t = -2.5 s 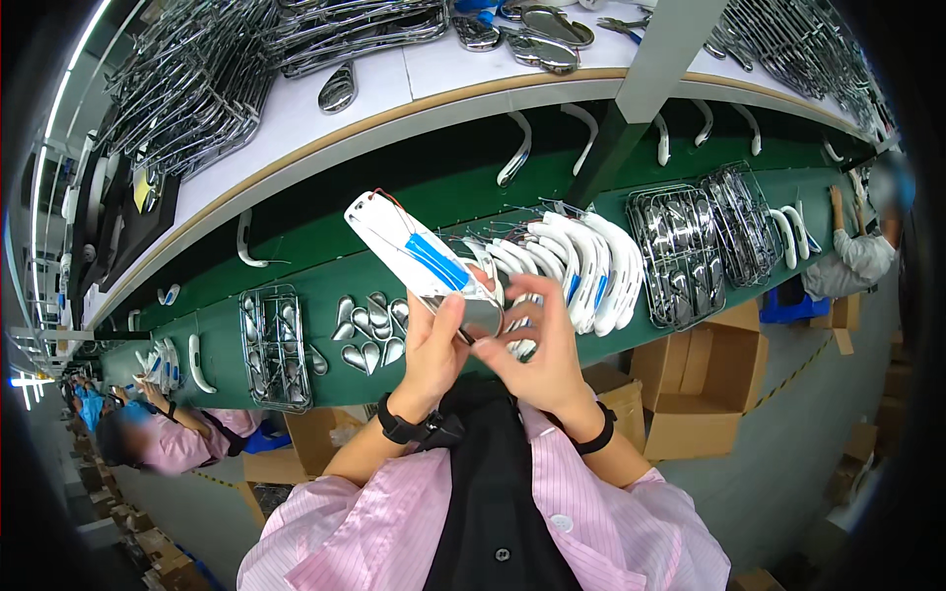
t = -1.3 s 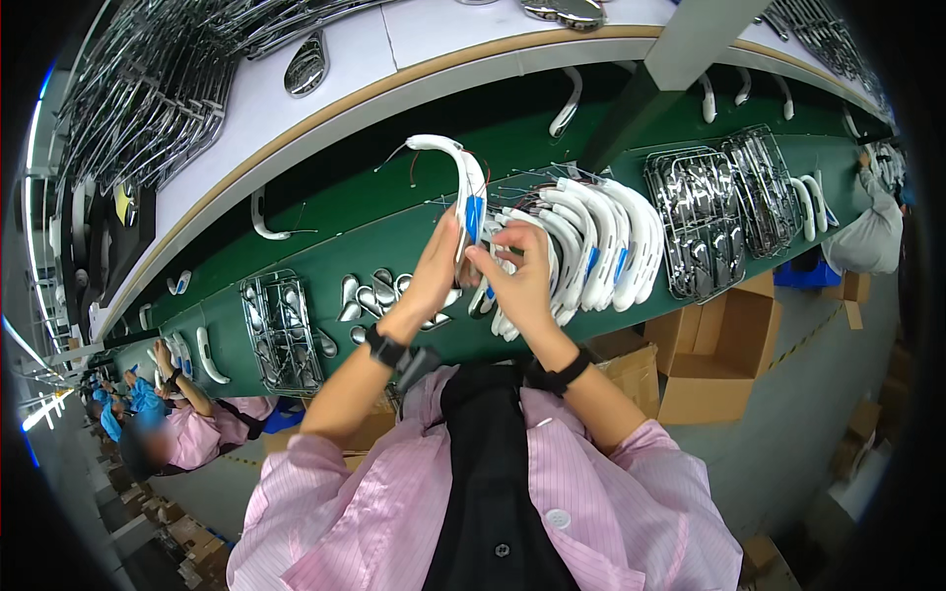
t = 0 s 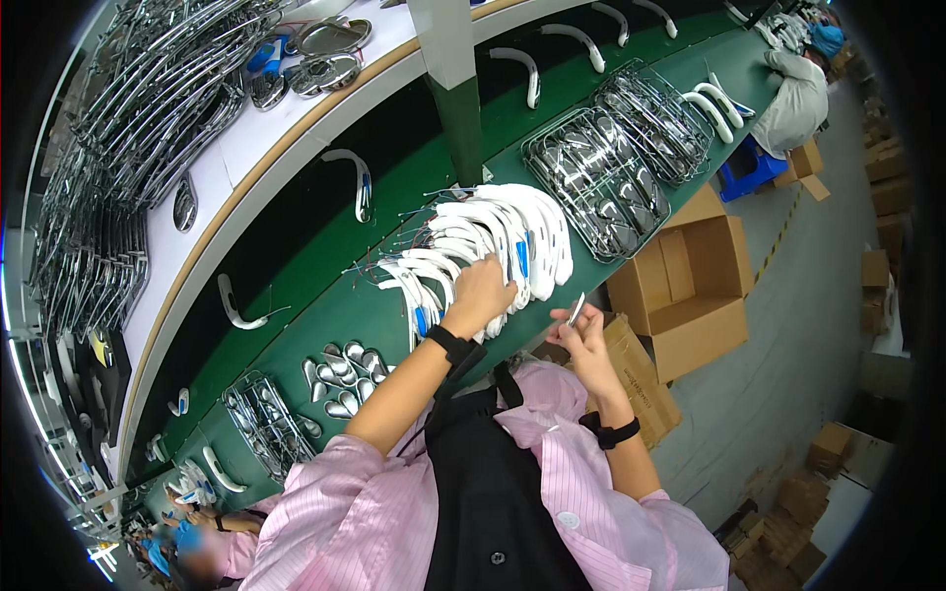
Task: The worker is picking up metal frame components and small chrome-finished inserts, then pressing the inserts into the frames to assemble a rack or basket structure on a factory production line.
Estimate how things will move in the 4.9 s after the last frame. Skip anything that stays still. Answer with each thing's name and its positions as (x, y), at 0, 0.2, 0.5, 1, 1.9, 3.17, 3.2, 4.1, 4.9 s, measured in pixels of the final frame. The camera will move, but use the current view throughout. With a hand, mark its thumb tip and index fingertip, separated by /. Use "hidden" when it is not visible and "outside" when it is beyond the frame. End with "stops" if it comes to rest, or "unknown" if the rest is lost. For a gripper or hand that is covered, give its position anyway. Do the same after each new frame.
white curved plastic housing: (491, 248) (482, 242) (422, 259) (351, 269) (374, 283) (385, 136) stops
white curved plastic housing: (229, 306) (229, 306) (229, 306) (229, 306) (229, 306) (312, 260) (307, 258) (313, 282) (318, 287)
chrome teardrop insert: (575, 310) (575, 288) (480, 283) (402, 334) (422, 352) (394, 149) stops
chrome teardrop insert: hidden hidden hidden hidden hidden (356, 321) (358, 321) (333, 246) (310, 306)
left hand: (512, 282)/(490, 270) (486, 260)/(480, 262) (433, 289)/(443, 254) (393, 313)/(379, 269) (406, 326)/(406, 279) (330, 200)/(328, 182) (310, 204)/(311, 182) (295, 302)/(327, 291) (356, 319)/(370, 291)
right hand: (564, 328)/(574, 307) (566, 309)/(576, 289) (489, 309)/(507, 267) (417, 357)/(421, 303) (434, 362)/(429, 356) (377, 369)/(370, 356) (376, 370)/(371, 359) (372, 326)/(376, 290) (400, 342)/(408, 325)

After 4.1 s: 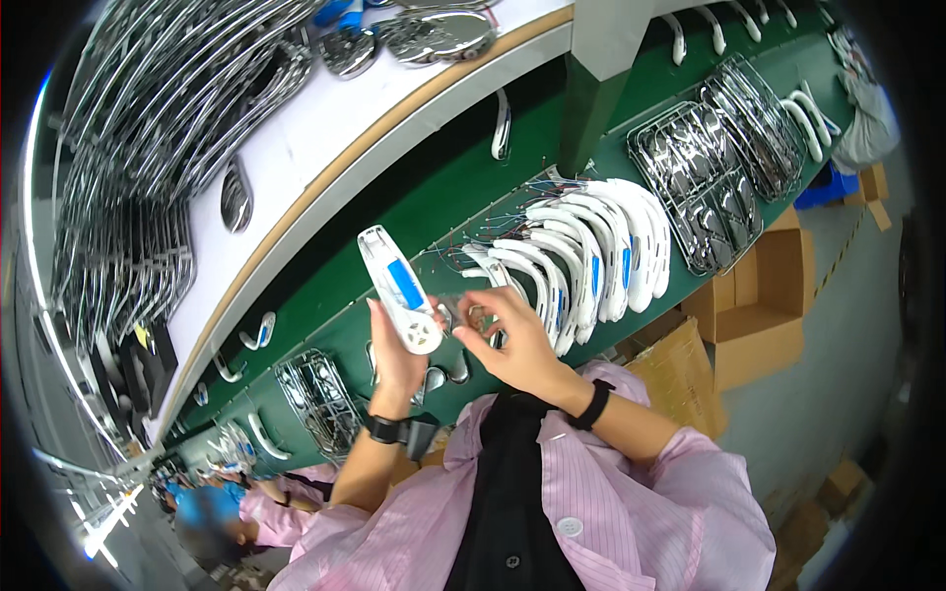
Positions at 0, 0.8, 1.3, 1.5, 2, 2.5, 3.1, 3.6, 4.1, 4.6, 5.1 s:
white curved plastic housing: (399, 288) (458, 388) (482, 432) (451, 382) (514, 537) (421, 203) (519, 129) stops
white curved plastic housing: hidden hidden hidden hidden hidden hidden hidden (545, 268) (470, 281) (488, 317) (485, 306)
chrome teardrop insert: (480, 321) outside outside outside outside (425, 239) (524, 163) stops
chrome teardrop insert: hidden hidden hidden hidden hidden (453, 369) (506, 366) (625, 318) (527, 345) (539, 368) (524, 394)
left hand: (371, 301)/(408, 288) (462, 350)/(475, 312) (479, 360)/(491, 319) (407, 350)/(469, 311) (462, 359)/(531, 357) (438, 241)/(427, 240) (520, 236)/(509, 226) (554, 296)/(560, 270) (521, 330)/(498, 272) (527, 367)/(516, 299) (446, 336)/(519, 315)
right hand: (462, 336)/(471, 297) (510, 377)/(515, 352) (505, 384)/(507, 388) (497, 393)/(525, 378) (505, 394)/(504, 381) (452, 363)/(468, 346) (505, 383)/(504, 368) (617, 350)/(630, 308) (535, 378)/(554, 324) (534, 387)/(526, 379) (552, 382)/(571, 369)

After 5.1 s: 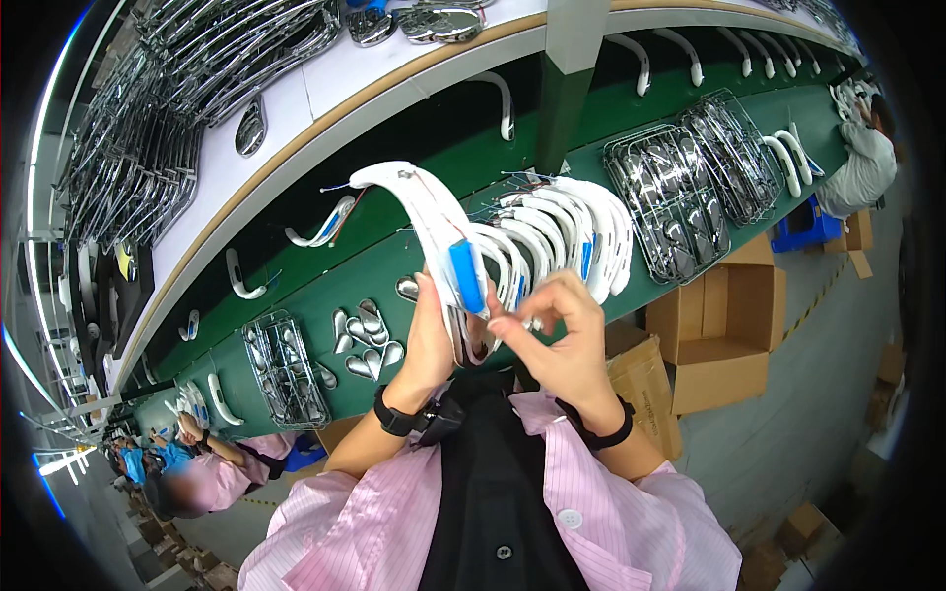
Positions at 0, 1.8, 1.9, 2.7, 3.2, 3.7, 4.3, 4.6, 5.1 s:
white curved plastic housing: (446, 244) (466, 106) stops
white curved plastic housing: (327, 229) (357, 218) (334, 229) (262, 291) (251, 322) (260, 287) (443, 151) (473, 103) (473, 103)
white curved plastic housing: (236, 279) (236, 279) (236, 279) (236, 279) (236, 279) (236, 279) (236, 279) (236, 279) (346, 205)
chrome teardrop insert: (473, 338) (469, 133) (469, 133) (469, 133) (469, 133) (469, 133) hidden hidden hidden
chrome teardrop insert: hidden (426, 316) (432, 325) (397, 313) (411, 328) (408, 340) (454, 180) (474, 117) (474, 117)
chrome teardrop insert: hidden hidden hidden hidden hidden hidden hidden (397, 332) (405, 354)
left hand: (409, 270)/(478, 268) (366, 210)/(366, 214) (339, 219)/(340, 223) (353, 295)/(347, 251) (374, 310)/(371, 262) (354, 293)/(378, 241) (430, 184)/(429, 175) (434, 133)/(429, 125) (318, 198)/(338, 183)
right hand: (500, 326)/(519, 318) (432, 308)/(426, 321) (441, 310)/(425, 324) (398, 344)/(403, 291) (409, 346)/(417, 353) (431, 319)/(444, 303) (438, 299)/(449, 288) (405, 343)/(405, 330) (411, 373)/(412, 363)

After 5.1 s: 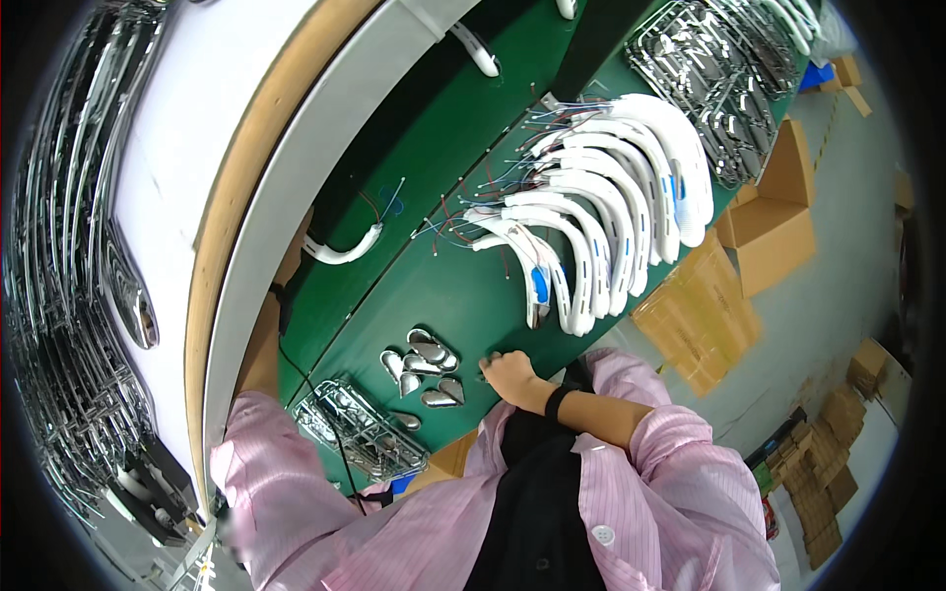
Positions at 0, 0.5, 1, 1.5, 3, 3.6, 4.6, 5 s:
white curved plastic housing: (340, 254) (382, 396) hidden hidden (502, 39) stops
white curved plastic housing: (528, 262) (528, 262) (528, 262) (528, 262) (528, 262) (530, 254) outside (444, 263)
chrome teardrop insert: (485, 369) (511, 329) (561, 428) (594, 450) (521, 83) stops
chrome teardrop insert: hidden hidden hidden hidden (439, 345) hidden (603, 406) (635, 334)
left hand: (295, 235)/(310, 206) (389, 314)/(407, 299) (505, 404)/(494, 333) (556, 455)/(520, 337) (397, 136)/(376, 133) (535, 289)/(511, 268) (425, 416)/(463, 328) (464, 245)/(414, 197)
right hand: (494, 377)/(488, 364) (508, 355)/(506, 319) (565, 445)/(579, 391) (578, 450)/(553, 438) (447, 358)/(447, 347) (451, 374)/(441, 358) (569, 439)/(589, 388) (611, 341)/(623, 311)

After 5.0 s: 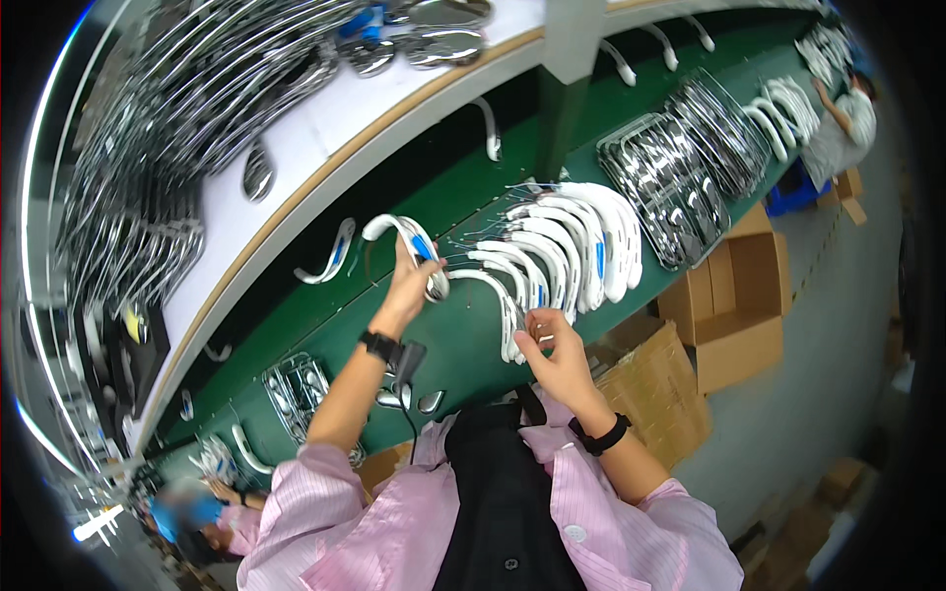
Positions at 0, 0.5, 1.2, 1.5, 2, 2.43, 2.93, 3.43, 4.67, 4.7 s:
white curved plastic housing: (415, 244) (428, 130) (516, 110) (516, 110) (516, 110) (516, 110) (516, 110) (516, 110) hidden hidden
white curved plastic housing: hidden hidden (545, 249) (477, 233) (466, 262) (437, 272) (443, 281) (481, 248) (499, 118) (499, 118)
white curved plastic housing: (334, 257) (334, 257) (334, 257) (334, 257) (334, 257) (334, 257) (334, 257) (334, 257) (401, 262) (399, 272)
chrome teardrop insert: (541, 338) (564, 336) (623, 295) (527, 293) (519, 319) (506, 329) (505, 342) (501, 358) (494, 141) (494, 141)
left hand: (437, 265)/(413, 226) (440, 159)/(392, 155) (538, 257)/(545, 245) (473, 272)/(482, 237) (484, 295)/(467, 259) (486, 307)/(454, 265) (484, 324)/(470, 274) (451, 306)/(471, 259) (384, 259)/(385, 244) (373, 277)/(376, 259)
right hand: (520, 338)/(534, 321) (556, 366)/(569, 358) (609, 318)/(625, 299) (521, 318)/(545, 273) (501, 345)/(521, 292) (493, 355)/(523, 296) (499, 350)/(481, 341) (496, 336)/(509, 327) (447, 231)/(429, 194) (443, 245)/(425, 211)

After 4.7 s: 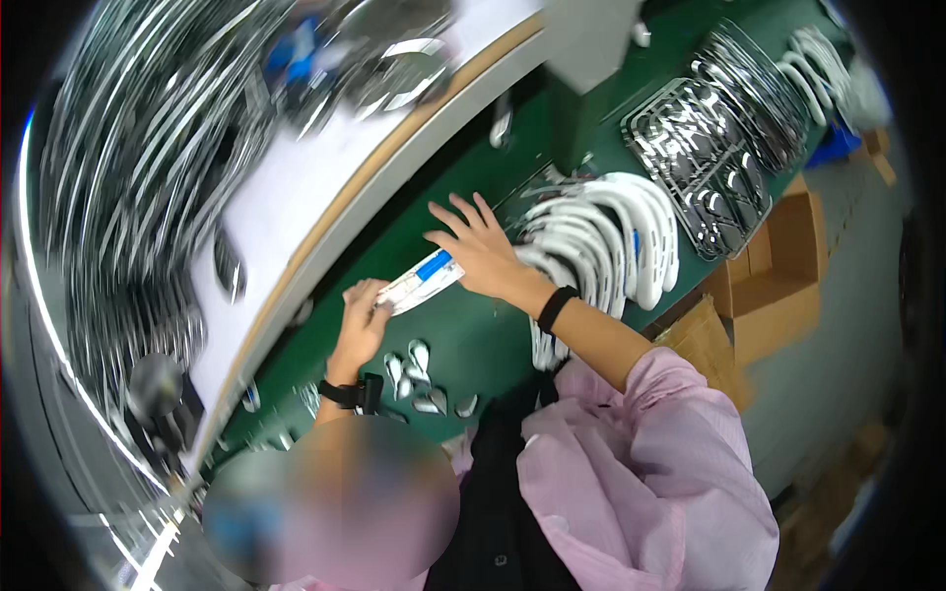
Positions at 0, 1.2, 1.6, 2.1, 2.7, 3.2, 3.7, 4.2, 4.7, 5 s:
white curved plastic housing: (420, 279) (307, 504) (279, 512) (281, 521) (315, 517) (361, 402) (456, 180) (484, 132) stops
white curved plastic housing: (269, 383) (269, 383) (269, 383) (269, 383) (269, 383) (269, 383) (269, 383) (365, 220) (376, 257) (339, 341)
chrome teardrop insert: hidden (453, 321) (392, 394) (413, 424) (443, 421) (446, 401) (469, 242) (483, 147) hidden hidden
chrome teardrop insert: hidden hidden hidden hidden hidden hidden hidden hidden (406, 345) (439, 332)
left hand: (389, 306)/(389, 286) (349, 466)/(342, 441) (321, 458)/(313, 426) (365, 456)/(329, 416) (405, 445)/(383, 398) (398, 366)/(413, 323) (383, 255)/(377, 233) (349, 253)/(339, 243) (378, 282)/(369, 268) (366, 338)/(365, 317)
right hand: (459, 263)/(432, 231) (445, 341)/(445, 328) (357, 472)/(333, 434) (404, 476)/(381, 450) (424, 459)/(425, 442) (427, 393)/(426, 382) (443, 210)/(457, 189) (424, 314)/(426, 304) (416, 353)/(420, 344) (444, 345)/(445, 333)

